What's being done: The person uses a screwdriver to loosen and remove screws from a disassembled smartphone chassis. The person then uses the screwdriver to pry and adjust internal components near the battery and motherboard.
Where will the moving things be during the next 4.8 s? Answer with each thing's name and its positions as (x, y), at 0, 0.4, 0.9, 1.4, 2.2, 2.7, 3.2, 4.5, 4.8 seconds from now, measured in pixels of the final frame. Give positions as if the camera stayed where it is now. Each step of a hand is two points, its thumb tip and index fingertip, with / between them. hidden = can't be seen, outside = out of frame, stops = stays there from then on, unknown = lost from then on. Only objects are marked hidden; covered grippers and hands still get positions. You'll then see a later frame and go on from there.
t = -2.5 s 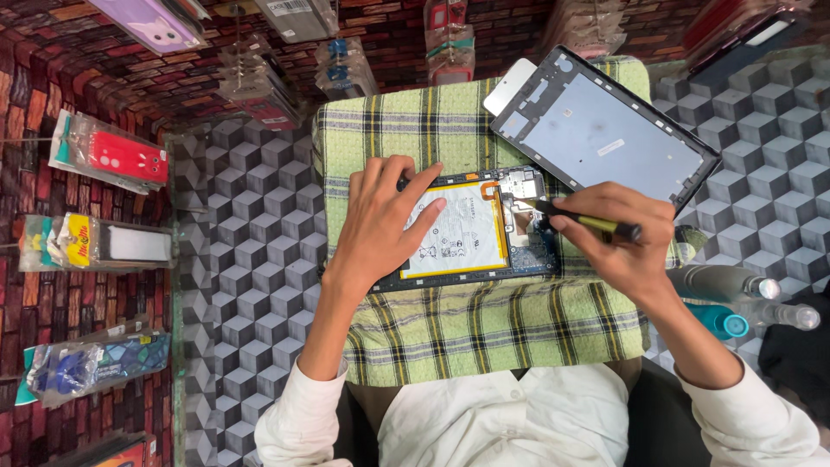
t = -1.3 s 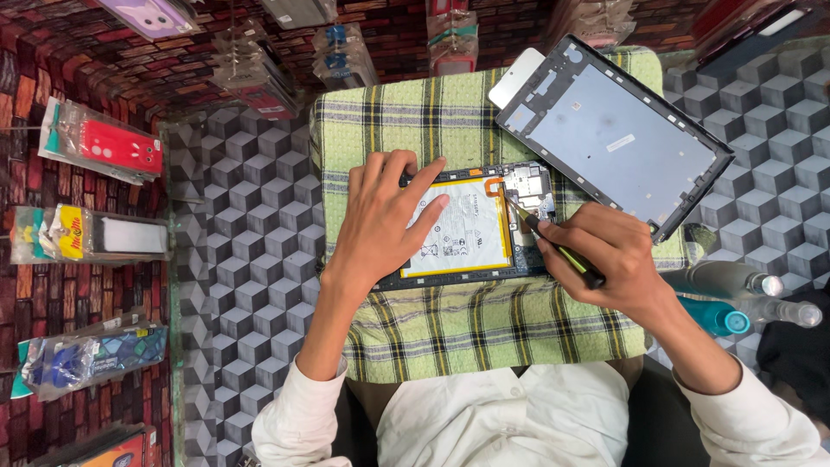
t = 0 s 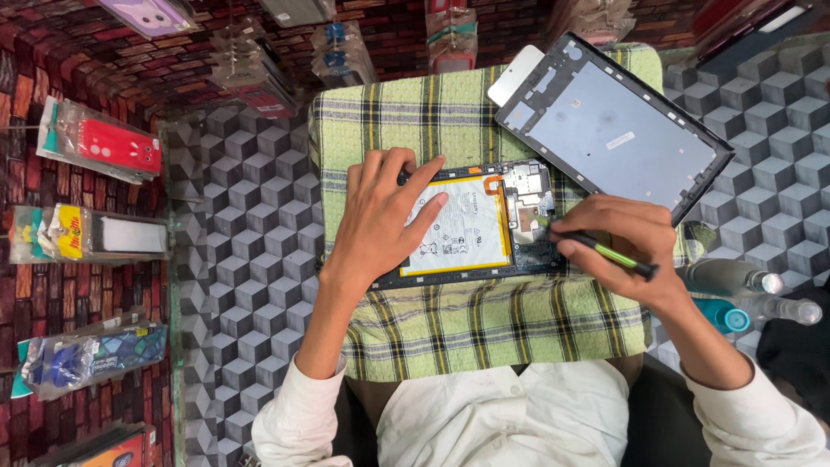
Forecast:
green and black screwdriver: (594, 245) (611, 246) (617, 237) (618, 212) (608, 216) stops
right hand: (563, 239)/(560, 226) (574, 231)/(580, 222) (574, 219)/(590, 210) (583, 210)/(591, 204) (575, 213)/(581, 212) (572, 213)/(581, 214) stops

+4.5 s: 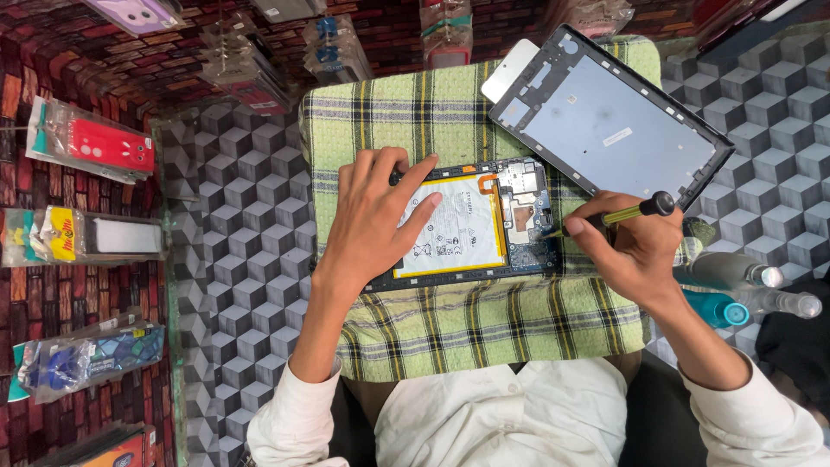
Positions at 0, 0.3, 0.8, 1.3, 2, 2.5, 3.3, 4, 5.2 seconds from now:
green and black screwdriver: (606, 219) (606, 219) (605, 219) (602, 232) (602, 269) (574, 307) (598, 276) (576, 301) (598, 280)
left hand: (437, 200)/(432, 162) (437, 200)/(432, 161) (437, 199)/(432, 161) (437, 201)/(432, 161) (447, 210)/(442, 163) (465, 244)/(444, 161) (483, 292)/(449, 161) (483, 296)/(454, 164) (478, 295)/(457, 162)
right hand: (572, 217)/(576, 219) (572, 218)/(576, 217) (572, 217)/(576, 218) (567, 228)/(573, 226) (565, 255)/(566, 252) (550, 267)/(548, 262) (563, 255)/(559, 254) (555, 265)/(554, 265) (565, 253)/(560, 247)

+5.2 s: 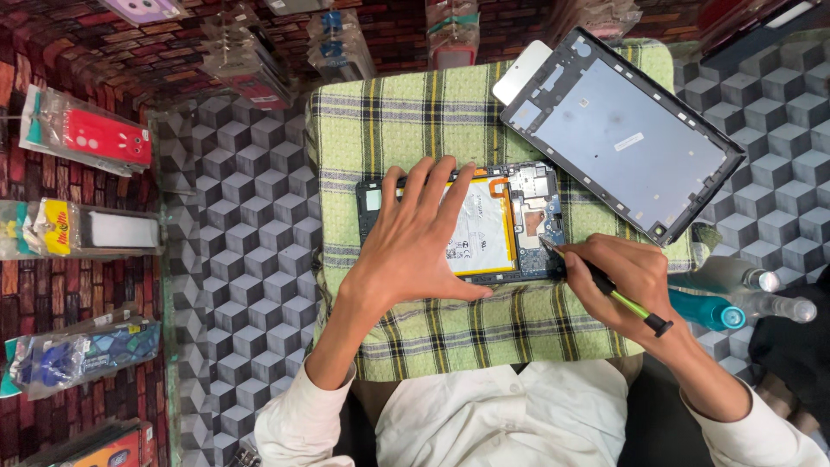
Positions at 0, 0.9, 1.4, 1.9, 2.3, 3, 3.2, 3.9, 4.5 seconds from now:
green and black screwdriver: (604, 285) (569, 299) (575, 297) (579, 297) (581, 298) (602, 284) (605, 281) (607, 266) (609, 261)
right hand: (571, 257)/(566, 251) (552, 260)/(555, 257) (560, 260)/(556, 249) (565, 258)/(561, 248) (568, 257)/(563, 249) (570, 249)/(567, 242) (572, 248)/(567, 240) (570, 237)/(568, 238) (574, 239)/(578, 227)

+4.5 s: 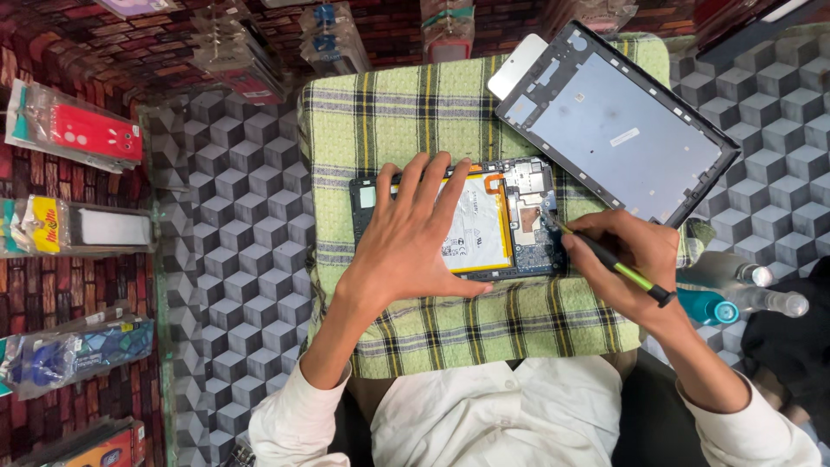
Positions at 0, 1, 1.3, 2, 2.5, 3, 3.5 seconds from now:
green and black screwdriver: (607, 258) (615, 257) (614, 255) (609, 254) (597, 260) (577, 280) (570, 289)
right hand: (571, 236)/(575, 224) (590, 238)/(589, 236) (592, 235)/(590, 234) (590, 233)/(588, 230) (572, 240)/(579, 238) (559, 253)/(564, 249) (553, 254)/(557, 255)

